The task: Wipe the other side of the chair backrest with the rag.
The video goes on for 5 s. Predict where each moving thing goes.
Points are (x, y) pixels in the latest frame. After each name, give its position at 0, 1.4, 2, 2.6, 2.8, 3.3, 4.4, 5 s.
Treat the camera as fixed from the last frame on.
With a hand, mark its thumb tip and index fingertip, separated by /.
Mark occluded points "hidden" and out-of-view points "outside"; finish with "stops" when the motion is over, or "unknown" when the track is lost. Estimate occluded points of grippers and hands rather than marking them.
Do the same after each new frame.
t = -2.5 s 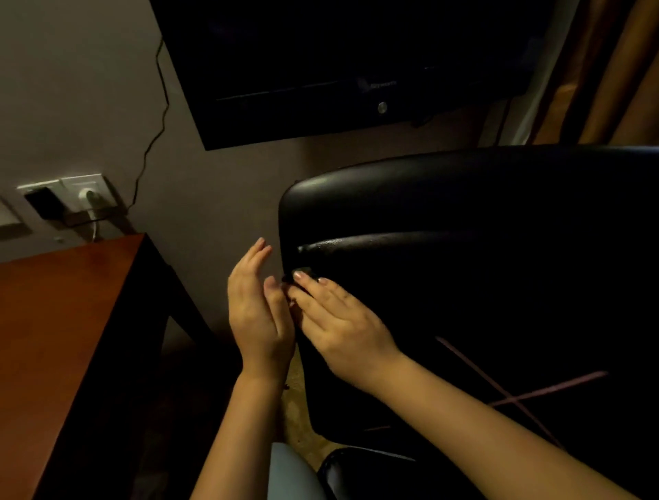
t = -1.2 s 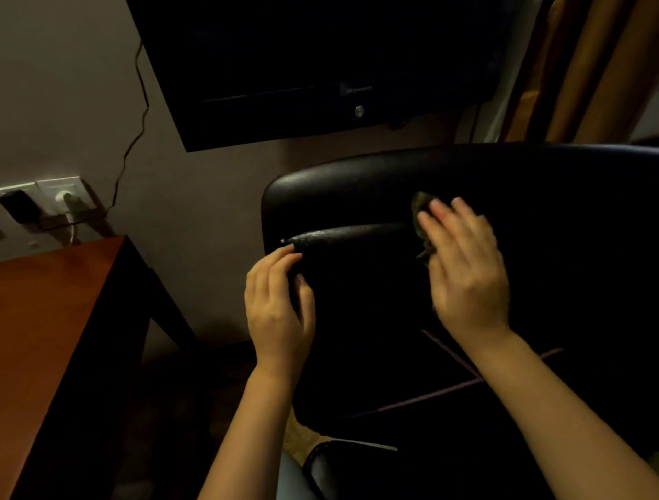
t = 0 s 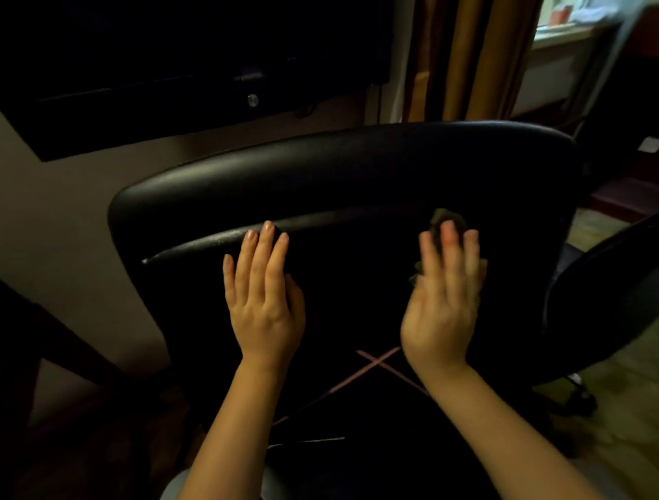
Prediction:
dark olive rag: (446, 229) (392, 253) (313, 261) (519, 258) (423, 292) (483, 322) (533, 333) (539, 391)
left hand: (280, 270)/(278, 233) (274, 272)/(281, 235) (275, 268)/(273, 237) (313, 269)/(311, 232) (350, 275)/(356, 236) (348, 274)/(360, 236) (353, 276)/(361, 240) (355, 276)/(363, 240)
right hand: (429, 272)/(432, 230) (402, 292)/(389, 253) (318, 303)/(304, 267) (505, 293)/(516, 256) (417, 334)/(404, 302) (490, 354)/(480, 321) (552, 357)/(544, 322) (561, 400)/(548, 376)

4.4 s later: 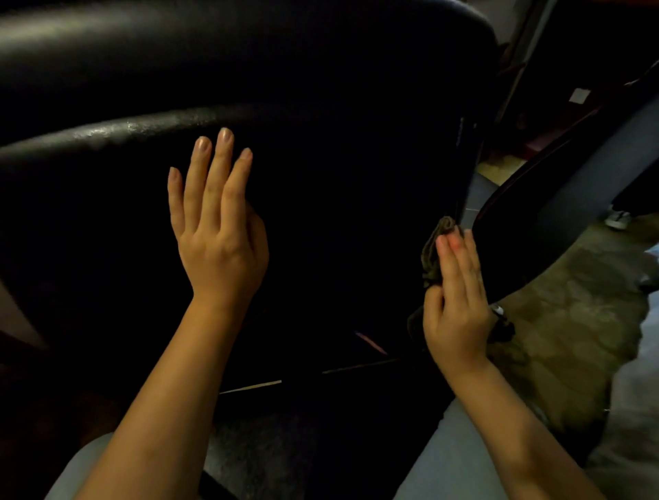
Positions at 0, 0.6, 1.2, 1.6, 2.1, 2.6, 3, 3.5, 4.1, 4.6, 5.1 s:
dark olive rag: (437, 253) (443, 311) (442, 322) (449, 271) (440, 334) (428, 357) (425, 246) (367, 293) (349, 367) (408, 309) (398, 379)
left hand: (231, 194)/(235, 148) (234, 195)/(236, 148) (241, 191)/(245, 147) (237, 194)/(240, 149) (240, 193)/(243, 151) (235, 196)/(238, 150) (237, 196)/(242, 151) (239, 194)/(243, 151) (237, 196)/(240, 152) (238, 195)/(244, 153) (243, 267)/(252, 228)
right hand: (452, 274)/(447, 241) (461, 316)/(452, 296) (451, 324)/(448, 311) (463, 267)/(460, 253) (445, 336)/(444, 326) (432, 357)/(432, 350) (436, 258)/(434, 240) (374, 321)/(360, 298) (366, 378)/(354, 367) (420, 325)/(403, 306) (417, 388)/(413, 363)

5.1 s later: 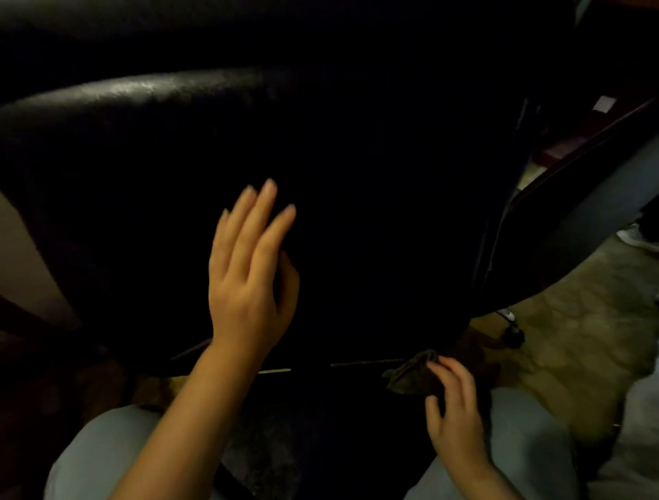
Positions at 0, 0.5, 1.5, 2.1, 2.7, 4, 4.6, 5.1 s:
dark olive rag: (414, 374) (379, 367) (297, 290) (230, 234) (266, 345) (58, 181) (56, 240) (55, 283)
left hand: (269, 243)/(283, 202) (258, 401)/(266, 365) (248, 418)/(252, 380) (238, 413)/(235, 376) (143, 412)/(142, 386) (140, 410)/(126, 385) (135, 412)/(121, 388) (130, 412)/(121, 388)
right hand: (433, 384)/(430, 359) (369, 362)/(378, 354) (293, 313)/(269, 289) (266, 240)/(225, 220) (252, 372)/(229, 358) (102, 208)/(51, 169) (155, 381)/(142, 377) (79, 292)/(40, 274)

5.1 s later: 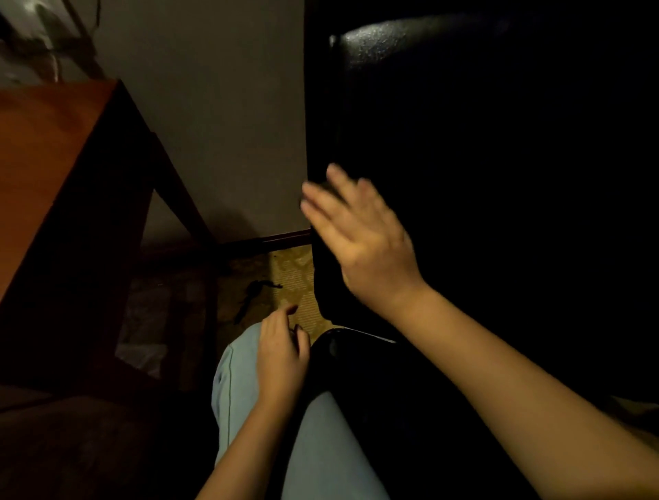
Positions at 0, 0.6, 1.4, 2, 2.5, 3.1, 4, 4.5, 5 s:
dark olive rag: (324, 201) (389, 193) (494, 180) (543, 101) (592, 22) outside outside outside outside
left hand: (298, 329)/(294, 307) (298, 329)/(294, 307) (311, 245)/(304, 221) (272, 80)/(260, 52) outside outside outside outside outside
right hand: (343, 215)/(313, 190) (424, 359)/(400, 336) (531, 191)/(483, 159) outside outside outside outside outside outside

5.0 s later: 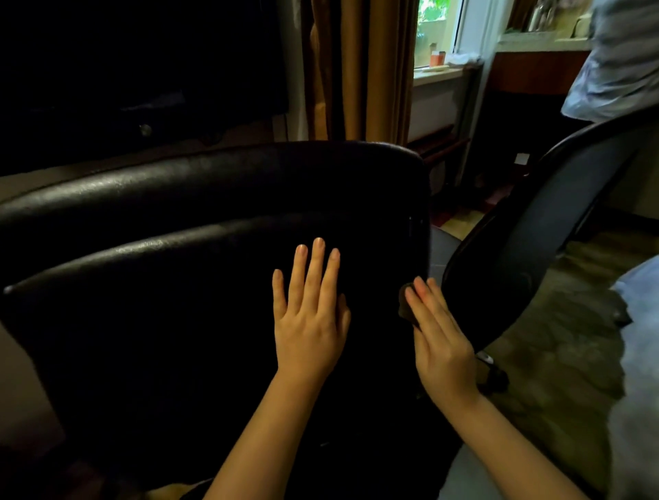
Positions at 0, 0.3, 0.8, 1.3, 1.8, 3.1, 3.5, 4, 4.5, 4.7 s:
dark olive rag: (409, 302) (417, 248) (431, 373) (384, 453) hidden outside outside (374, 456) outside outside
left hand: (336, 291)/(328, 249) (334, 325)/(329, 285) (334, 402)/(334, 362) outside/(296, 483) outside/(259, 478) outside outside outside outside outside
right hand: (417, 316)/(414, 286) (419, 266)/(428, 238) (425, 385)/(431, 366) (383, 464)/(384, 445) (324, 475)/(319, 451) outside/(191, 485) outside/(172, 491) (388, 469)/(378, 459) outside outside

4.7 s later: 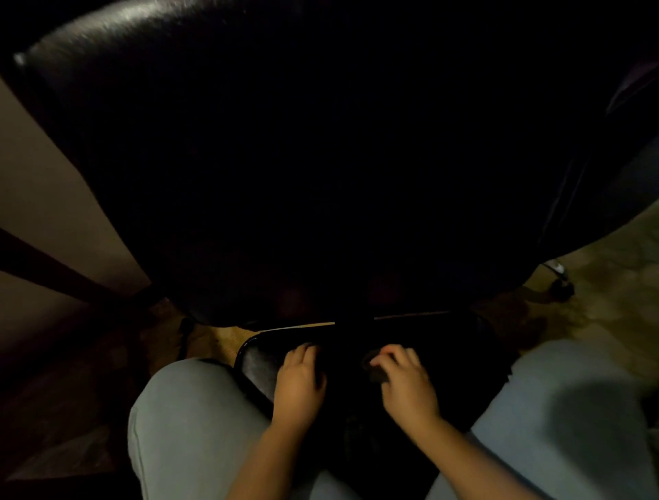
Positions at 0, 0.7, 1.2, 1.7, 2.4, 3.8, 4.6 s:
dark olive rag: (374, 365) (293, 332) (273, 337) (206, 253) outside outside hidden
black leather office chair: (335, 103) (335, 103) (335, 103) (335, 103) (365, 129) (524, 129) outside
left hand: (320, 378)/(318, 352) (257, 379)/(247, 351) (229, 369)/(224, 348) (161, 304)/(147, 280) outside outside unknown
right hand: (388, 389)/(370, 367) (278, 333)/(294, 317) (260, 334)/(274, 330) (203, 255)/(224, 240) outside outside unknown

